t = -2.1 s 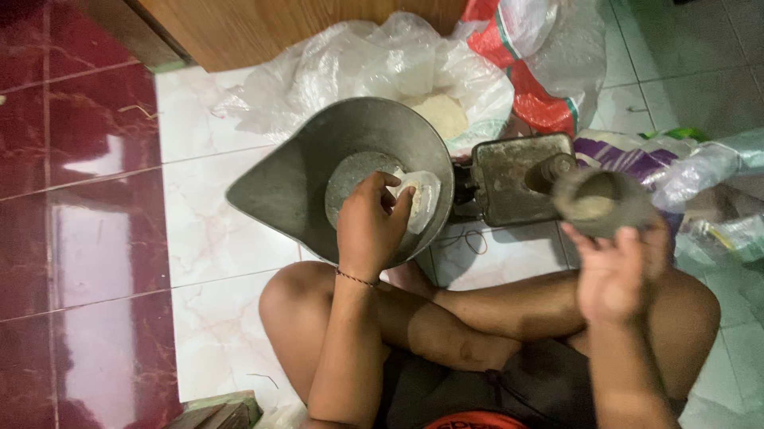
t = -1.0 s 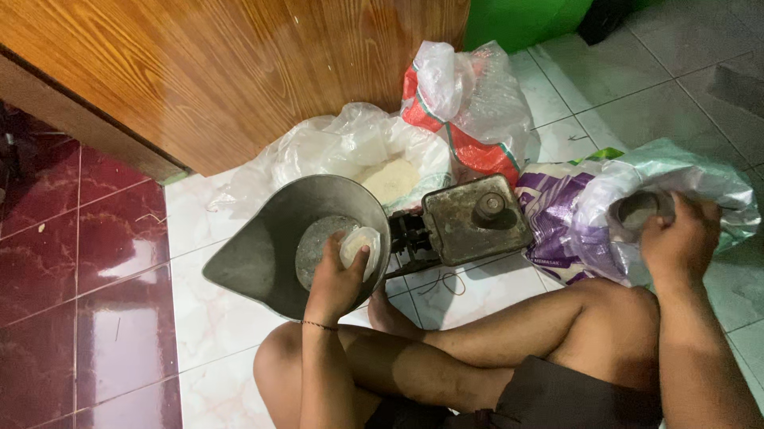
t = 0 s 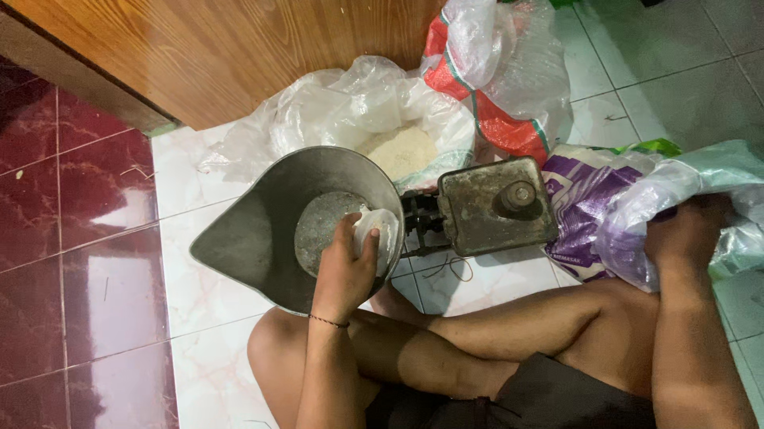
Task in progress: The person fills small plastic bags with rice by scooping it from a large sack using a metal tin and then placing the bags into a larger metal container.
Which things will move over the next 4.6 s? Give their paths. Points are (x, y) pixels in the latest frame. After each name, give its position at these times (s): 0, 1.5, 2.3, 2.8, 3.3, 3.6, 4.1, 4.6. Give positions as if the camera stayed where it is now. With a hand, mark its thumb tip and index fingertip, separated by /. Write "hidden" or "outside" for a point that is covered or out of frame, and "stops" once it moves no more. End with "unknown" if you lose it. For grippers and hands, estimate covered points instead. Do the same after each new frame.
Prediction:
rusty metal tin: hidden (569, 215) (372, 219) (443, 205) (526, 267) (537, 279) (530, 280) (528, 280)
small clear plastic bag of rice: (377, 236) (373, 242) (369, 251) (363, 242) (367, 238) (369, 239) (365, 242) (355, 250)
left hand: (376, 234)/(362, 219) (356, 230)/(361, 221) (352, 233)/(361, 227) (362, 240)/(348, 217) (382, 254)/(376, 248) (384, 257)/(378, 253) (374, 270)/(377, 270) (356, 253)/(345, 244)
right hand: (651, 226)/(660, 220) (597, 240)/(617, 209) (383, 260)/(398, 231) (449, 247)/(488, 210) (547, 290)/(563, 268) (558, 304)/(578, 280) (550, 304)/(573, 281) (550, 304)/(571, 281)

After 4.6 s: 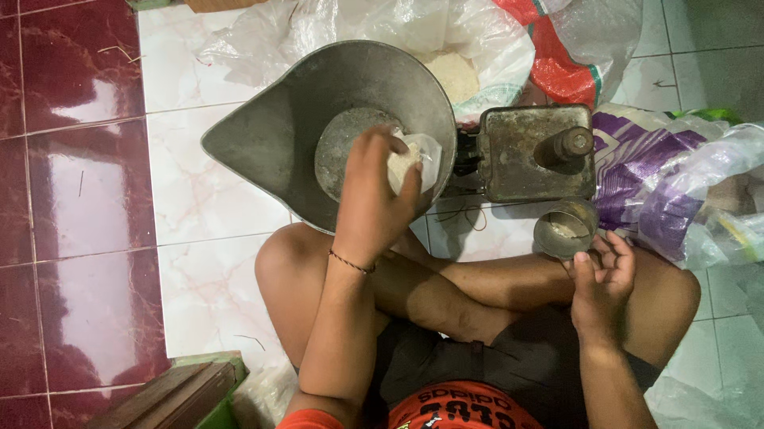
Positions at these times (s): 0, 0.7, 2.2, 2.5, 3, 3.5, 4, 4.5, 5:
rusty metal tin: (565, 230) (755, 219) hidden hidden hidden hidden hidden hidden hidden
left hand: (414, 168)/(403, 154) (396, 173)/(395, 151) (425, 161)/(410, 143) stops
right hand: (585, 256)/(609, 237) (749, 256)/(750, 246) (690, 185)/(693, 189) (688, 188)/(688, 191) (686, 188)/(684, 193) (686, 186)/(684, 196) (689, 181)/(684, 189) (693, 178)/(690, 182) (696, 176)/(697, 175)

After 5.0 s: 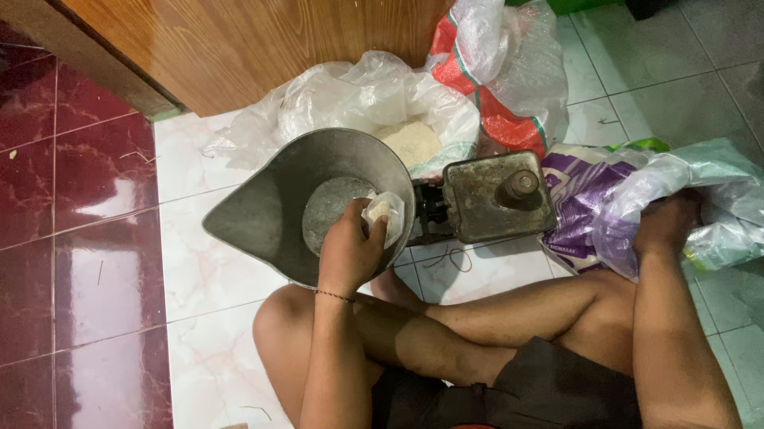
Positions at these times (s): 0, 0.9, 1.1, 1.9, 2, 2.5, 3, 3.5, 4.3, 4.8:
rusty metal tin: hidden hidden hidden (681, 206) (683, 212) (648, 212) (437, 187) (394, 191) (387, 194) (432, 186)
small clear plastic bag of rice: (384, 217) (384, 216) (385, 217) (381, 219) (380, 219) (381, 220) (381, 220) (373, 225) (373, 229) (377, 219)
left hand: (384, 222)/(373, 207) (385, 222)/(374, 207) (384, 222)/(374, 207) (377, 219)/(368, 207) (371, 220)/(365, 207) (370, 218)/(363, 206) (369, 209)/(361, 215) stops
right hand: (649, 200)/(650, 199) (653, 200)/(660, 191) (653, 200)/(663, 189) (668, 199)/(687, 188) (673, 204)/(696, 200) (665, 235)/(682, 228) (436, 224)/(484, 179) (389, 236)/(418, 196) (385, 233)/(409, 205) (446, 225)/(480, 183)

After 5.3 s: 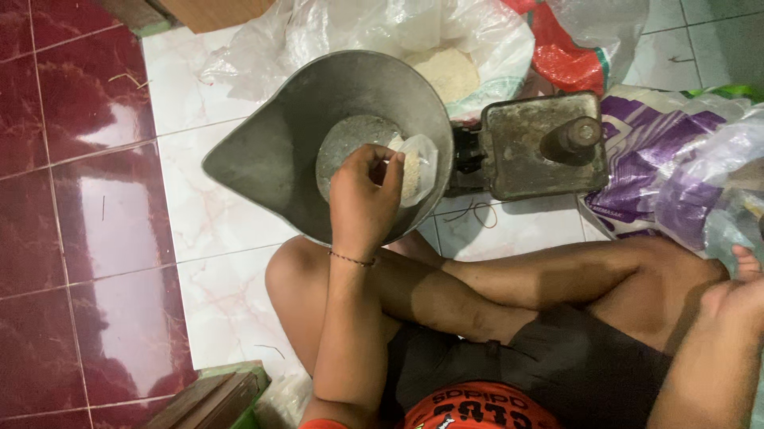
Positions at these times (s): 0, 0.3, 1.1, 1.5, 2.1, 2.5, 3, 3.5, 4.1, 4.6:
rusty metal tin: (683, 174) (763, 190) hidden hidden hidden (739, 173) outside (590, 131) (446, 127) (427, 132)
left hand: (397, 158)/(397, 164) (404, 156)/(401, 162) (418, 157)/(396, 147) (416, 157)/(397, 150) (415, 158)/(395, 150) (410, 158)/(395, 152) (407, 158)/(391, 151) (399, 159)/(391, 151) (394, 156)/(393, 161) (391, 160)/(392, 162)

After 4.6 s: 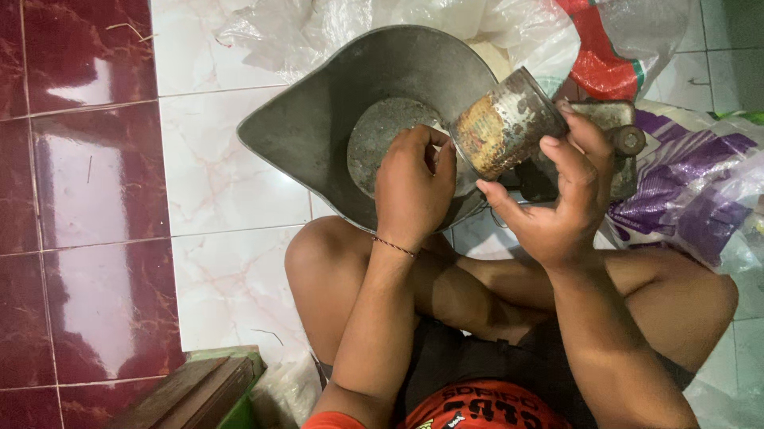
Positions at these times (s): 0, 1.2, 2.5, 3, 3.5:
rusty metal tin: (507, 124) (533, 123) (760, 212) (757, 206) (754, 199)
small clear plastic bag of rice: (457, 164) (466, 163) (467, 159) (474, 160) (474, 161)
left hand: (447, 150)/(447, 153) (454, 148)/(450, 155) (465, 156)/(447, 132) (492, 163)/(461, 138) (496, 160)/(455, 133)
right hand: (483, 178)/(549, 146) (505, 184)/(583, 152) (760, 215)/(756, 206) (739, 192)/(755, 173) (736, 187)/(751, 180)

